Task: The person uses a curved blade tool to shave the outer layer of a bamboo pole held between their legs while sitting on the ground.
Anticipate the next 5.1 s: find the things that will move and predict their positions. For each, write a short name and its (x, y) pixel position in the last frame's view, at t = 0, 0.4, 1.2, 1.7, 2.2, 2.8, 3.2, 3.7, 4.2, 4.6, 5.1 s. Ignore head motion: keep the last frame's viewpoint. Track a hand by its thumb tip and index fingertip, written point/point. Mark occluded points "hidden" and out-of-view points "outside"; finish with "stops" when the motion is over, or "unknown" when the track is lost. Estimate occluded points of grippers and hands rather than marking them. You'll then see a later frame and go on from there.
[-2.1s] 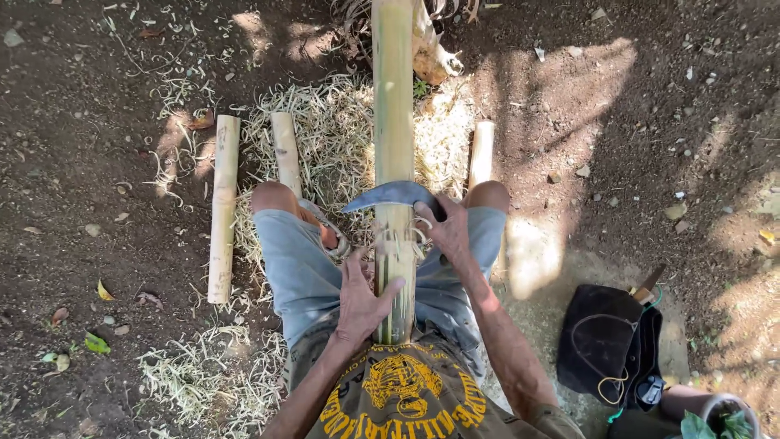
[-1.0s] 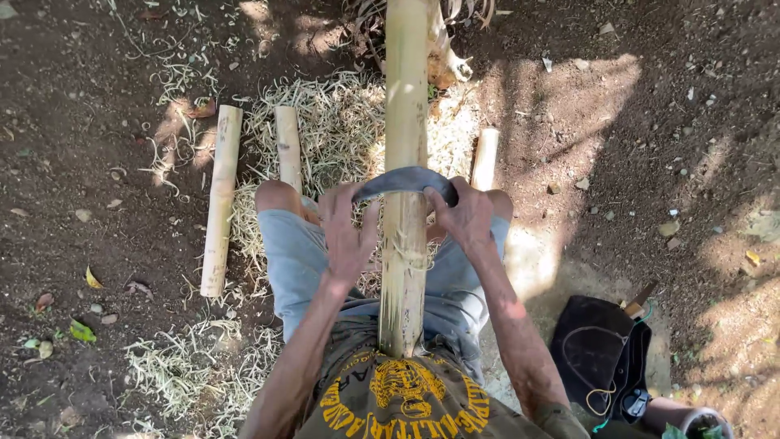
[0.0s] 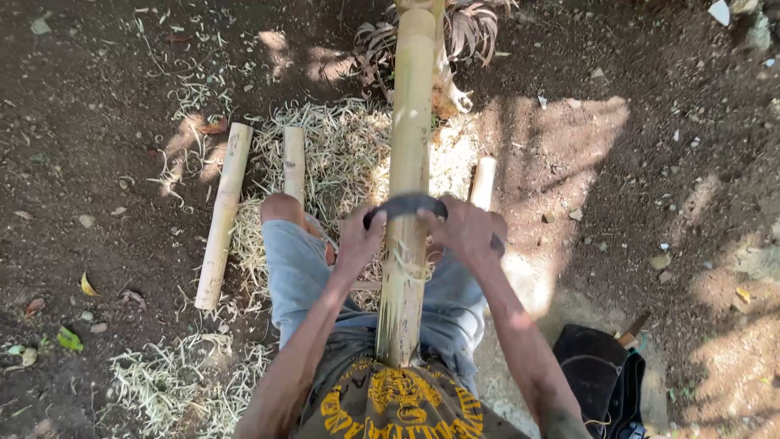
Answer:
curved sickle blade: (416, 202) (417, 224) (422, 229) (423, 220) (420, 177) (423, 176) (423, 233) (426, 195) (425, 184) (424, 226) (421, 216)
left hand: (384, 214)/(380, 220) (383, 234)/(380, 241) (384, 241)/(380, 240) (387, 227)/(383, 231) (386, 186)/(380, 189) (395, 181)/(383, 179) (393, 243)/(381, 241) (390, 201)/(385, 198) (395, 190)/(382, 185) (394, 237)/(383, 231) (386, 224)/(375, 218)
right hand: (421, 212)/(445, 213) (424, 233)/(444, 232) (425, 239)/(441, 234) (428, 227)/(448, 228) (424, 192)/(446, 193) (424, 189)/(445, 189) (425, 244)/(442, 238) (436, 209)/(456, 212) (425, 195)/(443, 196) (427, 237)/(438, 226) (427, 226)/(442, 218)

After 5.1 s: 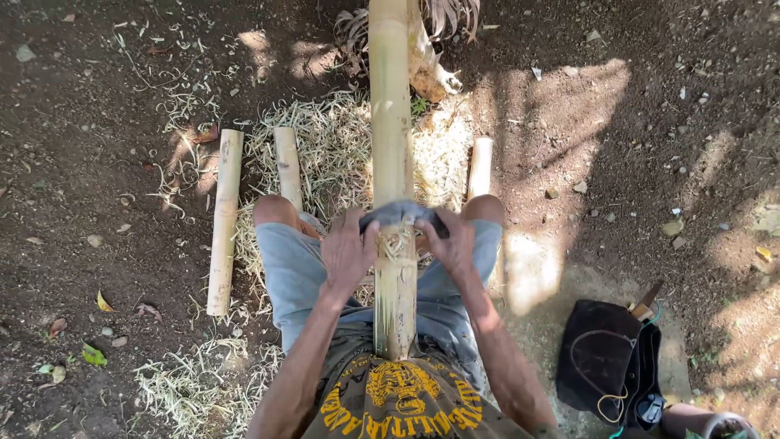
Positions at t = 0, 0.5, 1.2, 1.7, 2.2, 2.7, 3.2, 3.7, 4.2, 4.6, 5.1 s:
curved sickle blade: (409, 212) (410, 177) (407, 186) (409, 214) (407, 189) (406, 234) (423, 206) (426, 208) (433, 200) (437, 188) (404, 181)
left hand: (374, 223)/(363, 219) (375, 188)/(362, 183) (376, 196)/(362, 192) (376, 230)/(365, 224) (376, 199)/(361, 188) (374, 249)/(360, 244) (423, 255)/(416, 221) (383, 263)/(391, 264) (416, 281)/(380, 237) (403, 273)/(378, 233) (372, 208)/(358, 186)
right hand: (417, 221)/(432, 212) (417, 188)/(428, 182) (412, 199)/(420, 197) (419, 226)/(426, 222) (413, 201)/(420, 199) (418, 246)/(424, 238) (439, 232)/(436, 245) (439, 234)/(438, 248) (444, 228)/(440, 241) (449, 215)/(447, 227) (419, 195)/(442, 197)

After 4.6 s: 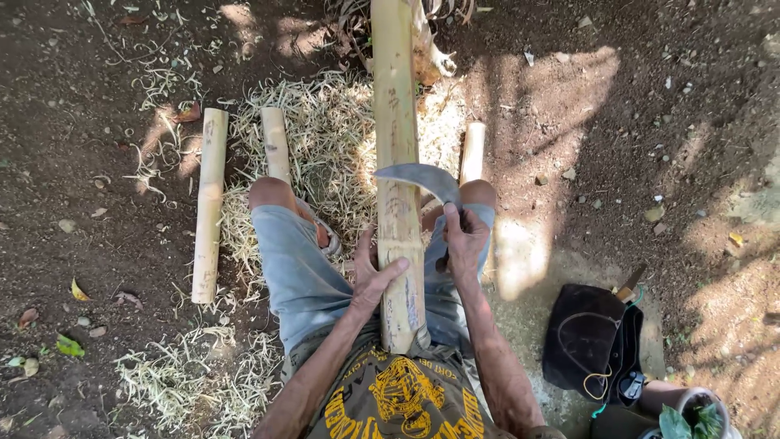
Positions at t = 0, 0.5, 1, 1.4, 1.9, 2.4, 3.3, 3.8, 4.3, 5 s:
curved sickle blade: (438, 179) (407, 172) (403, 165) (403, 222) (404, 214) (404, 174) (405, 221) (405, 176) (406, 213) (409, 220)
left hand: (405, 264)/(379, 224) (376, 197)/(362, 175) (374, 172)/(358, 179) (374, 232)/(361, 231) (375, 222)/(361, 221) (378, 179)/(360, 182) (378, 232)/(359, 232) (377, 183)/(360, 185) (376, 223)/(362, 224) (381, 227)/(365, 222)
right hand: (449, 207)/(447, 219) (420, 186)/(442, 189) (411, 175)/(431, 166) (412, 230)/(428, 220) (415, 225)/(435, 223) (411, 186)/(430, 183) (413, 233)/(430, 226) (411, 190)/(429, 182) (417, 225)/(431, 219) (418, 234)/(431, 231)

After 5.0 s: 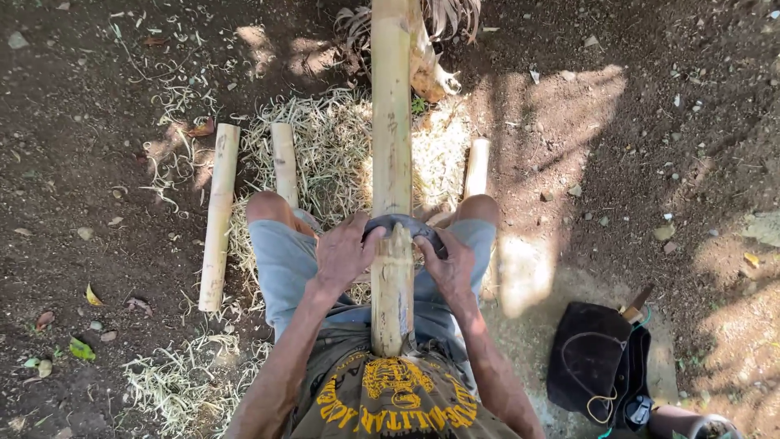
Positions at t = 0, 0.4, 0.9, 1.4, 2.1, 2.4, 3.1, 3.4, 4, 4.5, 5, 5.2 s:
curved sickle blade: (409, 226) (416, 231) (417, 244) (447, 214) (488, 237) (488, 238) (499, 238) (501, 239) (480, 229) (437, 179) (445, 148) (454, 137)
long thick bamboo pole: (391, 174) (391, 174) (391, 174) (391, 174) (391, 185) (395, 180) (381, 179) (388, 173) (364, 162) (331, 183) (389, 198) (393, 191)
left hand: (381, 231)/(365, 226) (394, 230)/(384, 222) (400, 251)/(389, 246) (403, 217)/(411, 202) (392, 197)/(395, 188) (400, 200)/(403, 200) (389, 210)/(394, 206) (409, 205)/(392, 174) (406, 178)/(346, 135) (377, 195)/(345, 173) (377, 218)/(370, 194) (362, 219)/(361, 190)
right hand: (418, 240)/(432, 237) (421, 239)/(435, 234) (422, 255)/(434, 257) (455, 243)/(457, 254) (459, 254)/(457, 264) (459, 249)/(457, 258) (463, 248)/(461, 260) (468, 249)/(466, 259) (440, 256)/(440, 263) (407, 195)/(387, 204) (421, 153)/(379, 154) (422, 146)/(398, 152)

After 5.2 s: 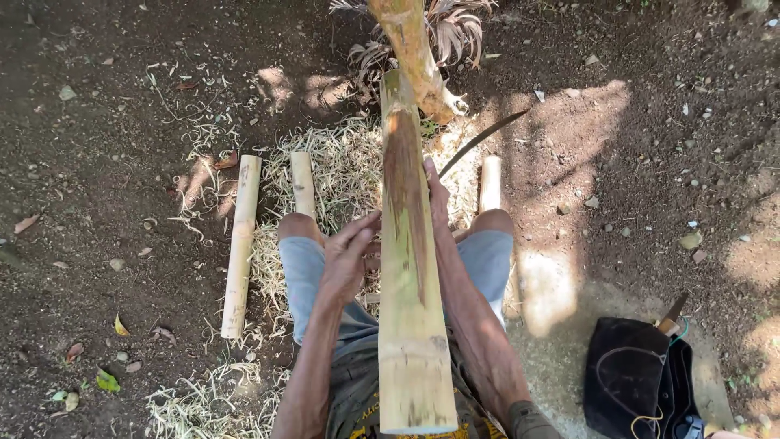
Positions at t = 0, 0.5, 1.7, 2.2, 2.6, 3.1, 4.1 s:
curved sickle blade: (463, 152) (462, 163) (418, 183) (508, 203) (504, 212) (506, 205) (500, 195)
long thick bamboo pole: (407, 205) (408, 229) (408, 210) (412, 202) (411, 206) (407, 203) (411, 192)
left hand: (379, 231)/(377, 205) (419, 287)/(404, 253) (419, 264)/(411, 235) (432, 231)/(404, 210) (418, 229)/(412, 210) (431, 227)/(394, 212) (436, 213)/(392, 196)
right hand: (433, 162)/(410, 169) (424, 193)/(424, 187) (427, 220)/(438, 222) (500, 238)/(495, 249) (496, 246)/(491, 255) (493, 240)/(485, 247) (490, 236)/(488, 242)

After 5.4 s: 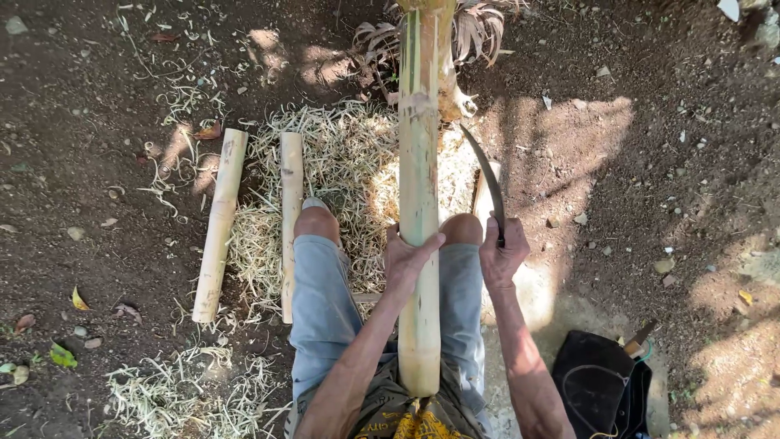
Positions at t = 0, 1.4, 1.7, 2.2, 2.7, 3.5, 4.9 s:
curved sickle blade: (495, 190) (412, 200) (413, 171) (406, 150) (408, 149) (406, 127) (403, 120)
long thick bamboo pole: (419, 199) (407, 206) (398, 208) stops
left hand: (445, 240)/(405, 227) (434, 237)/(406, 222) (384, 178)/(377, 175) (360, 103)/(366, 114) (358, 107)/(363, 112) (345, 84)/(357, 92) (345, 73)/(354, 77)
right hand: (493, 219)/(493, 215) (446, 216)/(445, 203) (445, 184)/(446, 168) (431, 148)/(441, 125) (477, 120)/(472, 123) (470, 93)/(467, 95) (465, 88)/(460, 93)

